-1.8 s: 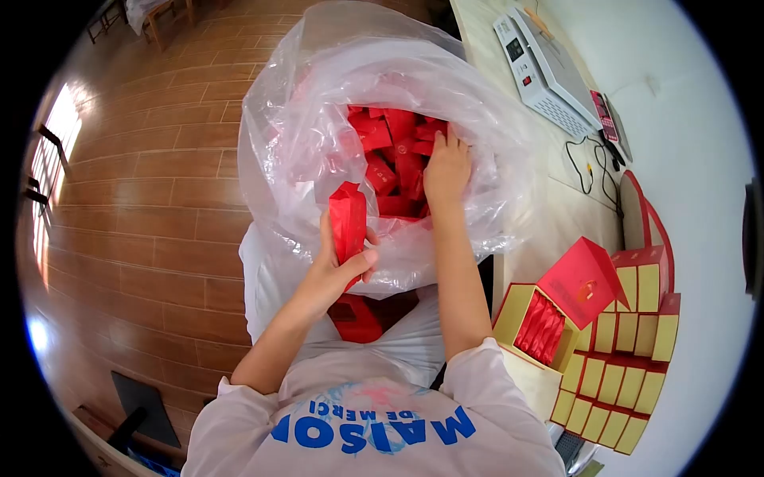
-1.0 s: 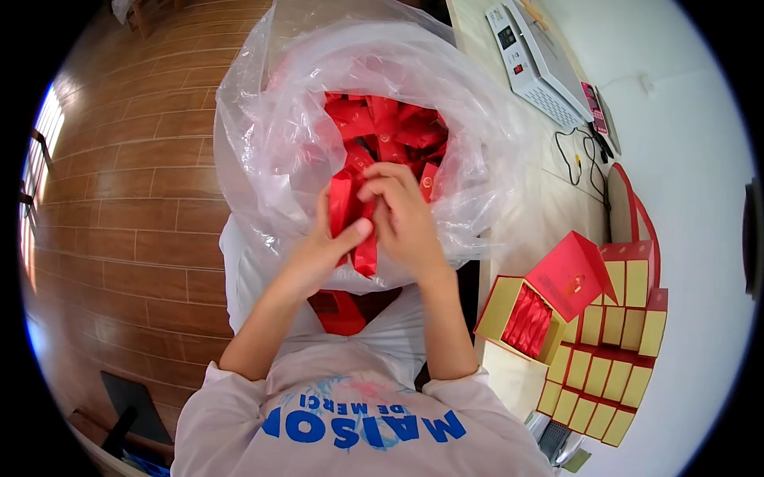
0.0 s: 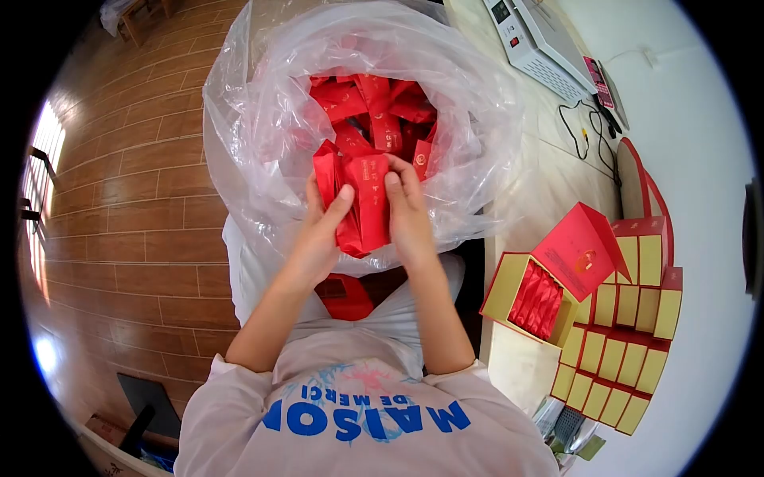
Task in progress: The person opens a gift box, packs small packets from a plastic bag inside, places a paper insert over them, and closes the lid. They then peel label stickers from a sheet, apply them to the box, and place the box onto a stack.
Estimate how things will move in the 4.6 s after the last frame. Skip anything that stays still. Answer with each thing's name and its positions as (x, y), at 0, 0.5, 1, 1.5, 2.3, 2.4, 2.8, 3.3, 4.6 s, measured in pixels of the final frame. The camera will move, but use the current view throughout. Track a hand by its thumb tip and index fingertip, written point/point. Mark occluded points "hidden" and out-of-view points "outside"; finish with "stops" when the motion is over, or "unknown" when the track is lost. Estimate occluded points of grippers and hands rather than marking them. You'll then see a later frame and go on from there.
bunch of red tea packets: (355, 200) (352, 209) (348, 212) (338, 202) (529, 249) (545, 258) (544, 268) (598, 310) (561, 327)
left hand: (345, 184)/(336, 165) (375, 220)/(327, 153) (373, 223)/(325, 162) (369, 207)/(324, 162) (546, 245)/(537, 226) (551, 253)/(544, 235) (546, 270)/(541, 236) (599, 329)/(610, 266) (579, 308)/(580, 297)
right hand: (387, 173)/(381, 158) (376, 199)/(376, 176) (411, 168)/(433, 131) (461, 164)/(464, 174) (528, 315)/(555, 307) (540, 313)/(560, 310) (547, 312)/(563, 309) (615, 335)/(617, 319) (581, 314)/(579, 305)

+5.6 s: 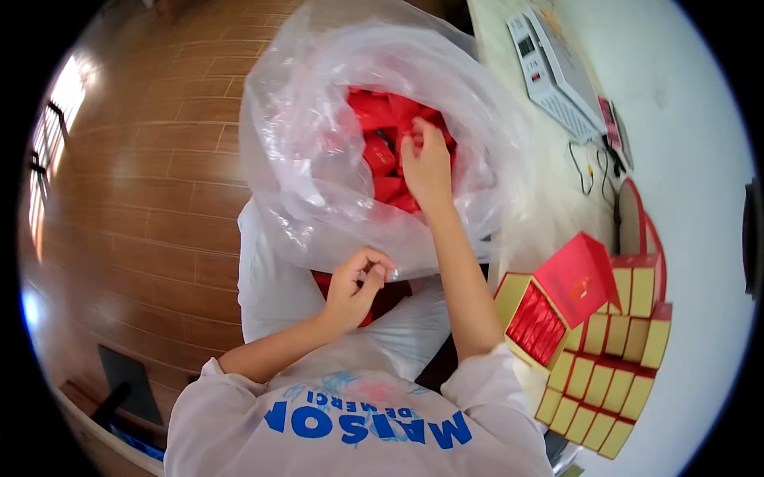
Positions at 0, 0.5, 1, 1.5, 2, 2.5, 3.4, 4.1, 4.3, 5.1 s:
bunch of red tea packets: hidden hidden (375, 219) (437, 247) (436, 262) (566, 349) (558, 353) (548, 357) (542, 351) (552, 361)
left hand: (381, 267)/(390, 267) (302, 253)/(311, 256) (353, 184)/(385, 187) (405, 212)/(413, 218) (449, 230)/(458, 234) (558, 376)/(569, 321) (561, 344)/(564, 340) (567, 333)/(576, 333) (571, 332)/(578, 328) (537, 352)/(557, 337)
right hand: (404, 138)/(418, 122) (389, 95)/(396, 80) (370, 247)/(372, 205) (495, 252)/(499, 235) (424, 321)/(440, 289) (555, 356)/(582, 330) (581, 339)/(590, 334) (571, 335)/(569, 339) (565, 330)/(584, 330) (527, 428)/(532, 423)

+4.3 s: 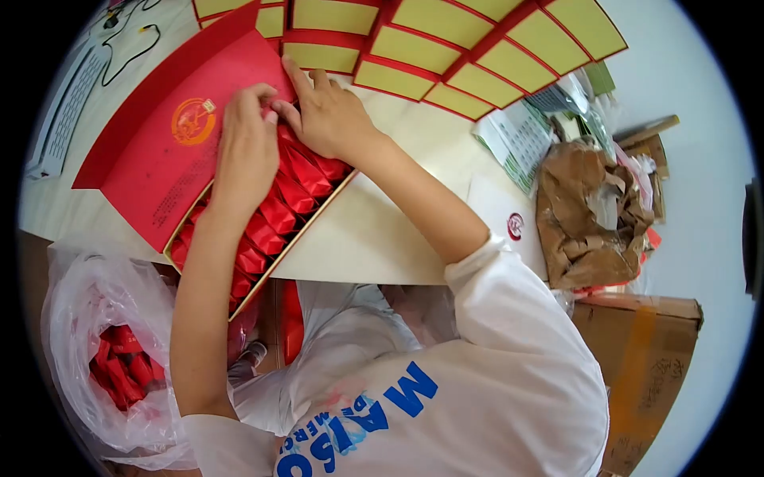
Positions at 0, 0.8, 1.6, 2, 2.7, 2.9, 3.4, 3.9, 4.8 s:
red gift box with hinged lid: (245, 191) (249, 193) (252, 193) (239, 204) (239, 204) (239, 204) (227, 213) (242, 229) (265, 206)
translucent paper insert with red logo: (504, 221) (504, 221) (488, 217) (247, 303) (235, 227) (236, 226) (231, 228) hidden hidden
left hand: (270, 112)/(267, 94) (276, 225)/(257, 172) (260, 217)/(252, 176) (205, 262)/(199, 263) (179, 255)/(173, 272) (180, 255)/(167, 263) (73, 286)/(88, 224) (267, 275)/(214, 219) (271, 277)/(220, 219)
right hand: (279, 110)/(296, 59) (478, 163)/(473, 151) (499, 180)/(499, 174) (253, 236)/(249, 216) (312, 119)/(325, 114) (310, 120)/(325, 111) (361, 37)/(317, 53) (284, 110)/(288, 137) (498, 137)/(513, 128)

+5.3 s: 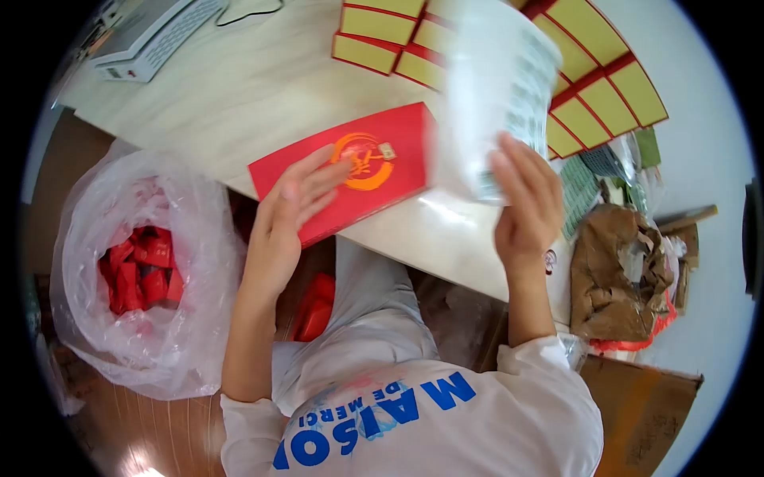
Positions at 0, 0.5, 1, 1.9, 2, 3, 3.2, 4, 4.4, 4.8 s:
red gift box with hinged lid: (346, 171) (346, 171) (346, 171) (346, 171) (346, 171) (344, 180) (359, 195) (367, 192) (370, 191) (374, 191)
white sheet of QR stickers: (495, 98) (230, 183) (259, 153) (254, 149) (255, 138) (262, 123) stops
white QR label sticker: hidden (256, 194) (284, 177) (275, 167) (268, 163) (299, 166) (298, 203) (298, 213) stops
left hand: (299, 175)/(328, 151) (214, 201)/(225, 172) (247, 184)/(257, 159) (236, 167)/(244, 147) (227, 152)/(234, 137) (273, 194)/(263, 174) (294, 226)/(292, 208) unknown
right hand: (508, 177)/(494, 151) (291, 180)/(250, 157) (293, 164)/(290, 146) (296, 160)/(284, 146) (292, 171)/(281, 155) (307, 149)/(305, 136) (302, 184)/(289, 157) (307, 199)/(291, 170) (309, 202)/(291, 172) (309, 206)/(288, 176)

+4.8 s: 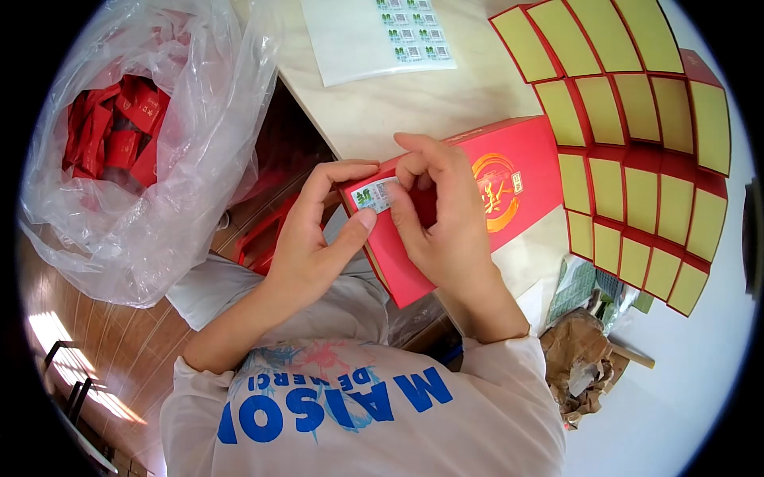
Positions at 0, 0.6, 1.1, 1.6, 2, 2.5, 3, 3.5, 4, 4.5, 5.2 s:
red gift box with hinged lid: (457, 206) (456, 201) (574, 200) (463, 187) (462, 180) (454, 187) (454, 187) (454, 187) (454, 187) (454, 187) (446, 182)
sheet of green stickers: (573, 287) (573, 287) (573, 287) (573, 287) (581, 279) (598, 312) (396, 25) outside outside (403, 28) (391, 26)
green label sticker: hidden hidden hidden hidden hidden hidden hidden hidden (439, 27) (485, 190) (465, 237)
left hand: (372, 213)/(370, 170) (359, 134)/(391, 148) (248, 263)/(322, 153) (394, 250)/(383, 169) (394, 238)/(386, 163) (410, 278)/(423, 186) outside outside outside (328, 10)/(334, 5) (401, 254)/(423, 246)
right hand: (392, 192)/(399, 142) (394, 295)/(418, 246) (553, 330)/(629, 301) (573, 248)/(585, 244) (568, 286)/(574, 283) (556, 388)/(574, 396) (450, 288)/(440, 284) (474, 24)/outside (485, 39)/(518, 24) (518, 191)/(522, 183) (487, 230)/(491, 224)

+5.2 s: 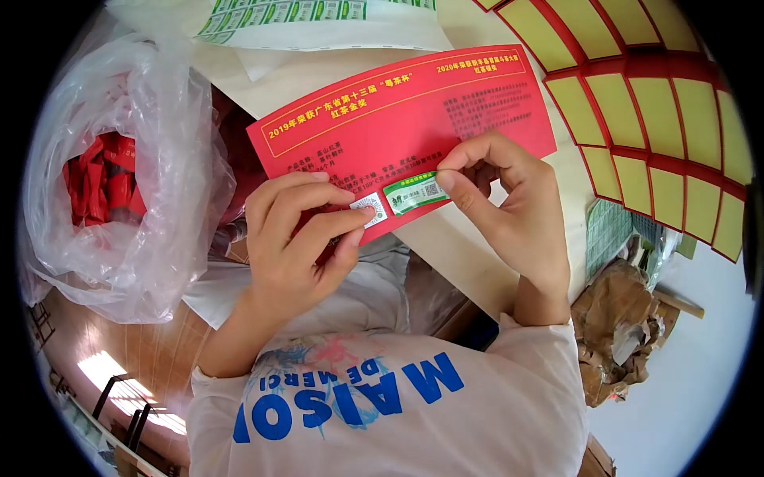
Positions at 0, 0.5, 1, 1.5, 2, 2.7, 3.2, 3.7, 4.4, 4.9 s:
red gift box with hinged lid: (403, 137) (404, 135) (403, 135) (404, 134) (394, 127) (416, 147) (481, 116) outside outside outside
green label sticker: (414, 193) (413, 195) (412, 193) (412, 192) (426, 186) (411, 200) (539, 213) hidden hidden hidden
left hand: (348, 228)/(360, 214) (348, 228)/(364, 210) (354, 237)/(384, 219) (352, 232)/(383, 215) (394, 267)/(412, 196) (282, 142)/(282, 100) (133, 409)/(139, 400) unknown
right hand: (442, 180)/(446, 170) (444, 179)/(448, 172) (445, 179)/(446, 173) (440, 182)/(445, 175) (508, 108)/(498, 99) (413, 283)/(450, 231) (501, 313)/(479, 255) unknown

